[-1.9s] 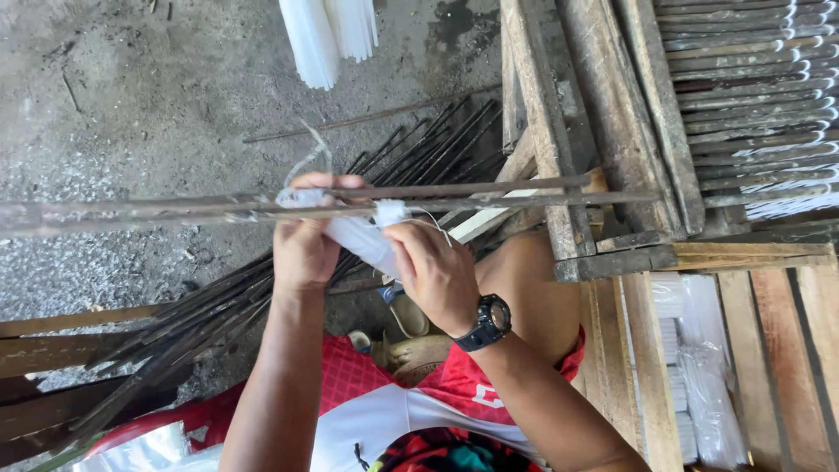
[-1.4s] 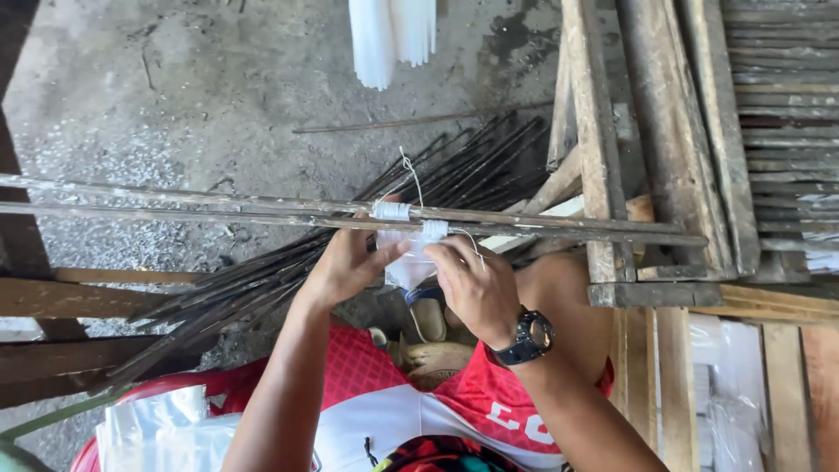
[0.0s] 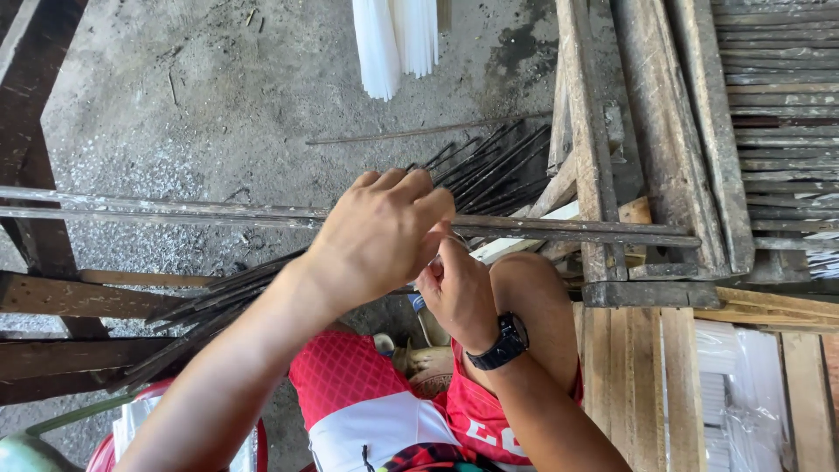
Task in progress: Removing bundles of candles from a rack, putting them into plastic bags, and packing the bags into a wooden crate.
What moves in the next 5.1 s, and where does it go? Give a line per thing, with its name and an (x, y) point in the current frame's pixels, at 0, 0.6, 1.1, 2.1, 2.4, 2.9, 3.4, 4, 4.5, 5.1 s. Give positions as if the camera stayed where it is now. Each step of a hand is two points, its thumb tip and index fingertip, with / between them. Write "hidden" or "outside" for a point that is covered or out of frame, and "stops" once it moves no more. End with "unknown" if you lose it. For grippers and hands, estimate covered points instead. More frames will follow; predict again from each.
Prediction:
plastic bag of white candles: (410, 265) (413, 263) (476, 264) (447, 336) (445, 332) (576, 422) (607, 460) (601, 434) (602, 430) (648, 448)
pair of thin wooden rods: (295, 218) (164, 220) (45, 250) (328, 295) hidden hidden hidden hidden hidden hidden
left hand: (434, 236)/(436, 214) (153, 214)/(148, 211) (95, 257)/(78, 240) (374, 298)/(355, 280) (402, 341)/(426, 292) (569, 427)/(568, 403) (624, 452)/(633, 425) (605, 428)/(650, 348) (637, 402)/(655, 360) (675, 458)/(689, 399)
right hand: (424, 261)/(435, 221) (448, 262)/(495, 214) (465, 282)/(495, 228) (443, 370)/(441, 331) (455, 373)/(441, 335) (680, 462)/(668, 417) outside/(598, 435) (600, 458)/(603, 411) (624, 448)/(596, 406) (606, 466)/(626, 412)

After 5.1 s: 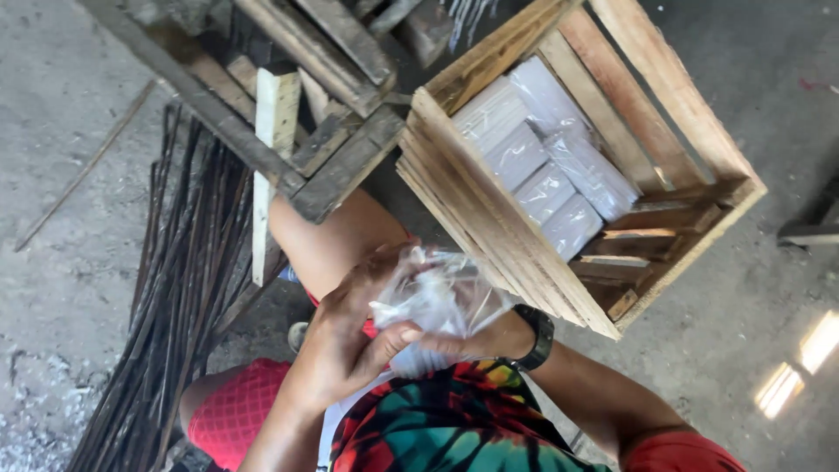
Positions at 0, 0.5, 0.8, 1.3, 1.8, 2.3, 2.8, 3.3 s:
plastic bag of white candles: (433, 308) (575, 267) (836, 128) (689, 113) (528, 135) (525, 137) (515, 149) (521, 136)
left hand: (416, 337)/(409, 255) (467, 327)/(476, 225) (446, 263)/(448, 210) (460, 205)/(459, 181) (452, 191)/(449, 174) (454, 201)/(448, 175) (459, 203)/(453, 180) (461, 229)/(451, 196)
right hand: (425, 343)/(413, 279) (589, 303)/(525, 240) outside (701, 94)/(729, 80) (534, 125)/(534, 106) (476, 173)/(466, 140) (517, 170)/(542, 129) (528, 142)/(549, 109)

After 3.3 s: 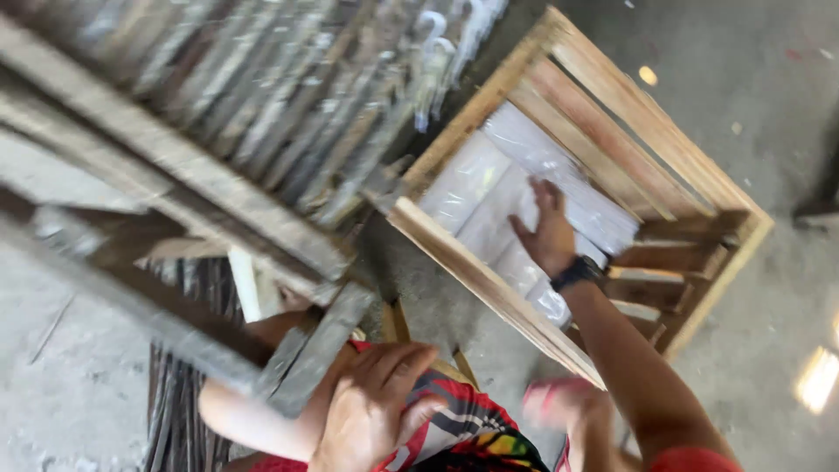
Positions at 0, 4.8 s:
left hand: (449, 403)/(434, 353) outside

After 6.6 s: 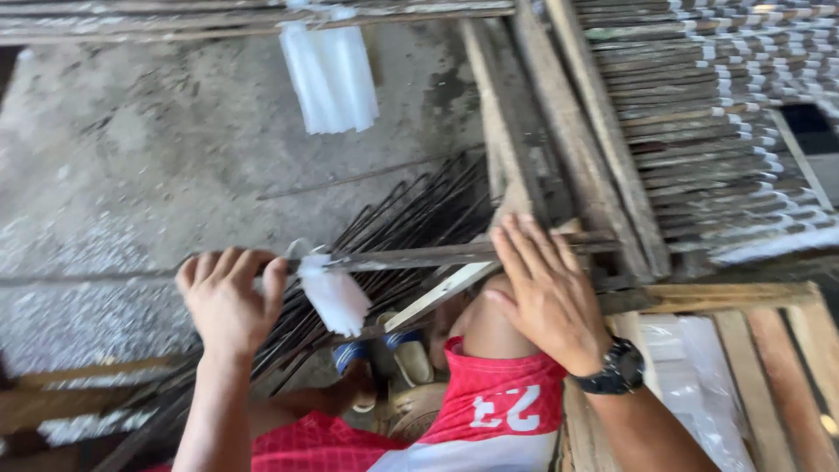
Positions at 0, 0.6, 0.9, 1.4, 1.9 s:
pair of thin wooden rods: (282, 267) (263, 264) (263, 265) (274, 262) (280, 256)
bundle of white candles: (334, 298) (336, 282) (340, 288) (334, 284) (352, 286)
left hand: (281, 259)/(275, 262) (271, 252)/(282, 250) (296, 244)/(310, 239) (297, 276)/(300, 258) (318, 255)/(316, 218)
right hand: (488, 292)/(494, 229) (483, 289)/(490, 248) (478, 287)/(498, 253) (496, 263)/(494, 252) (494, 259)/(494, 249)

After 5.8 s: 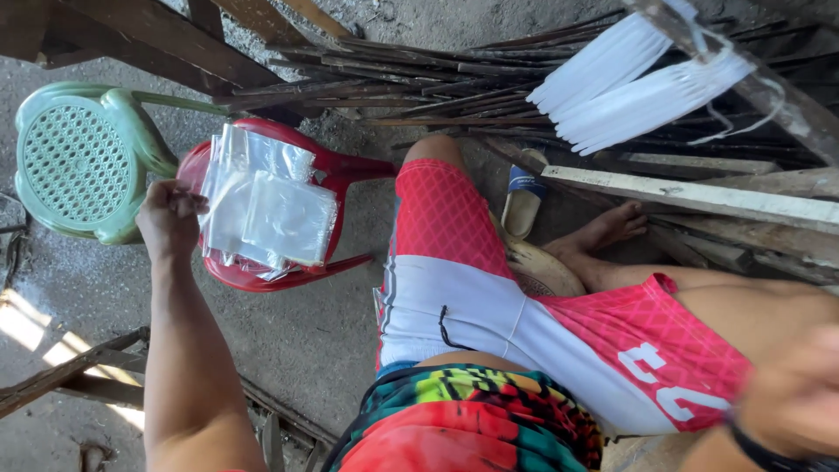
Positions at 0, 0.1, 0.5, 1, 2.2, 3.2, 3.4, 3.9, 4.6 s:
clear plastic bag: (233, 210) (231, 212) (233, 209) (185, 197) (375, 141) (609, 239) (642, 272) (697, 261) (680, 252)
left hand: (178, 196)/(186, 190) (178, 195)/(189, 191) (200, 201)/(216, 195) (123, 196)/(139, 191) (382, 192)/(388, 192) (650, 287)/(640, 252) (672, 254)/(668, 246) (708, 284)/(692, 248) (748, 114)/(715, 68)

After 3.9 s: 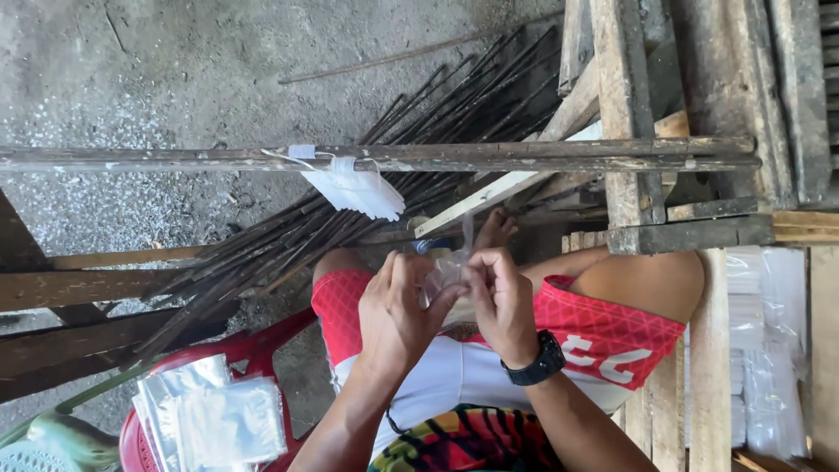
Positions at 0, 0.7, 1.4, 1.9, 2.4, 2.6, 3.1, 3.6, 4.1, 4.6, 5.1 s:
pair of thin wooden rods: (325, 159) (325, 159) (325, 159) (325, 159) (324, 179) (323, 169) (315, 169) (304, 162) stops
bundle of white candles: (354, 187) (358, 191) (382, 209) (407, 221) (386, 219) (390, 216) (381, 214) (356, 208) (340, 202) stops
clear plastic bag: (446, 275) (453, 268) (465, 257) (484, 244) (503, 231) (504, 244) (455, 252) (395, 246) (374, 244) (357, 243) (343, 245)
left hand: (460, 287)/(428, 273) (376, 186)/(332, 179) (403, 203)/(407, 193) (393, 206)/(418, 197) (409, 225)/(418, 214) (406, 199)/(409, 200) (408, 224)/(413, 191) (347, 223)/(371, 213) (338, 236)/(339, 230) (340, 244)/(349, 249) (305, 183)/(261, 144)
right hand: (467, 272)/(469, 268) (468, 253)/(473, 253) (481, 233)/(482, 233) (463, 248)/(462, 234) (451, 238)/(444, 227) (450, 255)/(440, 227) (438, 255)/(440, 221) (401, 236)/(391, 210) (378, 220)/(374, 212) (373, 258)/(363, 252) (356, 268)/(355, 270)

